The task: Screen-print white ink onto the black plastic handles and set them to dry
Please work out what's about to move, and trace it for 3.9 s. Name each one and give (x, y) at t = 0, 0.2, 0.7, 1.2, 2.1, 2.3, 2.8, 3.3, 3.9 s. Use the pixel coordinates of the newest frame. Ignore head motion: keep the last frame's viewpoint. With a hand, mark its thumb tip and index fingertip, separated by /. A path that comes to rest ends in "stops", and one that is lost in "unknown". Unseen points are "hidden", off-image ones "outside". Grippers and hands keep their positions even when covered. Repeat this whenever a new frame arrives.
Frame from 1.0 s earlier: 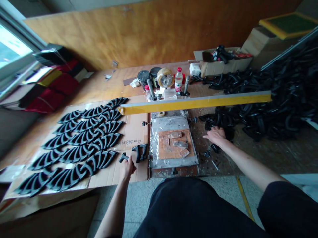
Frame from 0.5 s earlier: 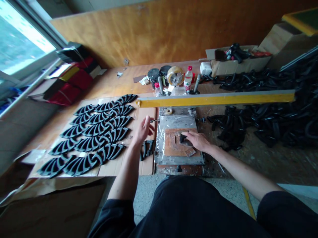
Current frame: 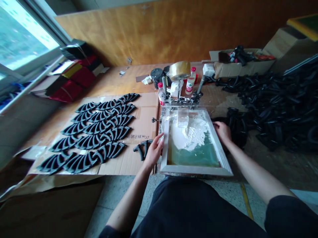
aluminium printing screen frame: (192, 140) (189, 138) (189, 139) (191, 140) (207, 102) (207, 102) (207, 102) (193, 139) (189, 138)
ink-covered squeegee: (183, 119) (183, 119) (185, 137) (183, 120) (184, 93) (184, 93) (184, 93) (184, 93) (185, 147)
black plastic handle: hidden hidden hidden hidden (163, 152) (130, 157) (136, 156) stops
black plastic handle: hidden hidden hidden hidden hidden (216, 122) (192, 135) hidden hidden
left hand: (163, 139)/(164, 135) (168, 145)/(164, 137) (168, 145)/(165, 139) (165, 140)/(164, 135) (158, 146)/(162, 150) (136, 152)/(140, 157) (146, 130)/(148, 134) (161, 135)/(166, 133) (167, 144)/(165, 139)

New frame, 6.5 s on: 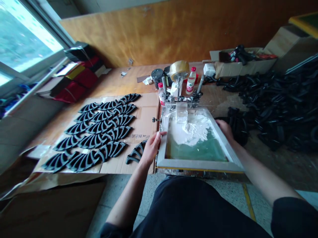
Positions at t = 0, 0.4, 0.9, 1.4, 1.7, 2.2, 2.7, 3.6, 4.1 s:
aluminium printing screen frame: (194, 137) (190, 138) (190, 138) (194, 137) (210, 100) (198, 98) stops
ink-covered squeegee: (182, 114) (181, 126) (182, 144) (180, 94) stops
black plastic handle: hidden hidden hidden hidden (186, 139) (157, 155) (151, 145) stops
bunch of nested black handles: hidden hidden hidden hidden hidden (137, 151) (133, 152) (125, 154) (127, 109)
left hand: (161, 133)/(166, 132) (168, 146)/(164, 138) (168, 145)/(165, 139) (159, 132)/(164, 131) (151, 103)/(163, 102) (148, 151)/(155, 154) (130, 158)/(133, 165) (139, 158)/(134, 154) (136, 116)/(132, 113)
right hand: (212, 119)/(207, 118) (182, 129)/(181, 127) (188, 143)/(183, 144) (194, 104)/(194, 96) (195, 130)/(198, 132) (153, 158)/(155, 157) (138, 156)/(146, 152) (139, 156)/(144, 151) (143, 141)/(146, 137)

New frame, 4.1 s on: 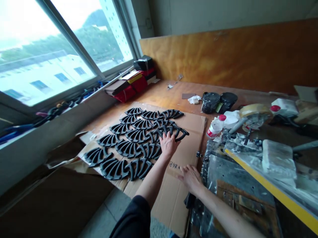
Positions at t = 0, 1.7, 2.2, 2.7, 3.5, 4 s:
aluminium printing screen frame: (281, 178) (281, 178) (317, 193) (274, 234) (249, 210) hidden
ink-covered squeegee: (278, 162) (278, 162) (278, 162) (278, 162) (264, 236) (272, 193)
black plastic handle: hidden outside (247, 215) hidden hidden hidden
bunch of nested black handles: (172, 132) (193, 122) stops
right hand: (178, 175)/(180, 170) outside (264, 231)/(247, 215) unknown

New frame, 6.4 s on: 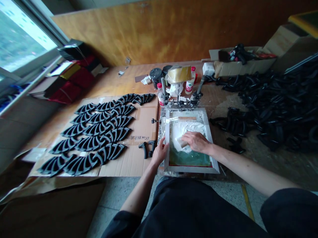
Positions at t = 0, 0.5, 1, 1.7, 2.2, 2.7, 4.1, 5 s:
aluminium printing screen frame: (189, 139) (190, 141) (201, 124) (206, 105) (206, 105) (195, 139) (196, 138) (204, 104)
ink-covered squeegee: (182, 142) (185, 148) (187, 101) stops
black plastic handle: hidden hidden (186, 146) (140, 148) (141, 154) stops
black plastic handle: hidden hidden hidden (224, 125) (191, 140) hidden hidden hidden
left hand: (168, 144)/(165, 138) (168, 144)/(166, 138) (153, 117)/(163, 117) (144, 148)/(148, 153) unknown
right hand: (188, 141)/(183, 142) (188, 146)/(181, 146) (211, 110)/(211, 114) (229, 139)/(221, 137) (197, 140)/(189, 137) (207, 126)/(208, 126) (207, 104)/(205, 102) (231, 139)/(227, 136)

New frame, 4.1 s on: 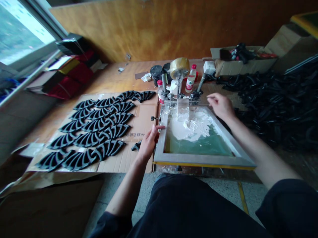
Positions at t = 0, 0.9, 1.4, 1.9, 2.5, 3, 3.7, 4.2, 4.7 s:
aluminium printing screen frame: (195, 134) (204, 101) (204, 101) (191, 138) (188, 137) (189, 138) (208, 102) stops
ink-covered squeegee: (183, 110) (183, 110) (183, 110) (183, 110) (185, 146) (182, 129) (183, 92) stops
black plastic handle: hidden (230, 135) (184, 137) hidden hidden hidden (183, 137) (128, 162) (135, 159)
black plastic handle: (228, 149) (228, 149) (228, 149) (228, 149) (228, 149) (228, 149) (228, 149) (228, 149) (183, 139)
right hand: (207, 102)/(205, 99) (229, 138)/(226, 135) (191, 137)/(183, 135) (210, 119)/(207, 114) (190, 144)/(185, 146) (182, 134)/(178, 128) (185, 139)/(187, 139) (228, 148)/(224, 146) (183, 137)/(186, 137)

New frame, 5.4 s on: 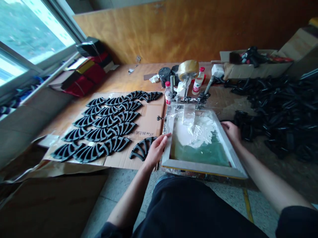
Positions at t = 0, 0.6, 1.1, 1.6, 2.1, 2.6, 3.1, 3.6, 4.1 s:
aluminium printing screen frame: (198, 139) (193, 139) (193, 140) (218, 108) (196, 100) stops
ink-covered squeegee: (189, 115) (191, 146) (189, 126) (193, 95) stops
black plastic handle: hidden hidden hidden (190, 139) (190, 139) (190, 139) (190, 139) (190, 139) (154, 149)
bunch of nested black handles: (144, 147) (144, 147) (144, 147) (144, 147) (143, 146) (141, 142) (137, 109) (148, 103) (150, 105)
left hand: (167, 137)/(170, 134) (170, 146)/(168, 141) (170, 145)/(167, 139) (159, 105)/(171, 105) (146, 154)/(145, 148) (150, 149)/(148, 145) (145, 116)/(143, 112) (155, 109)/(152, 107) (151, 120)/(149, 116)

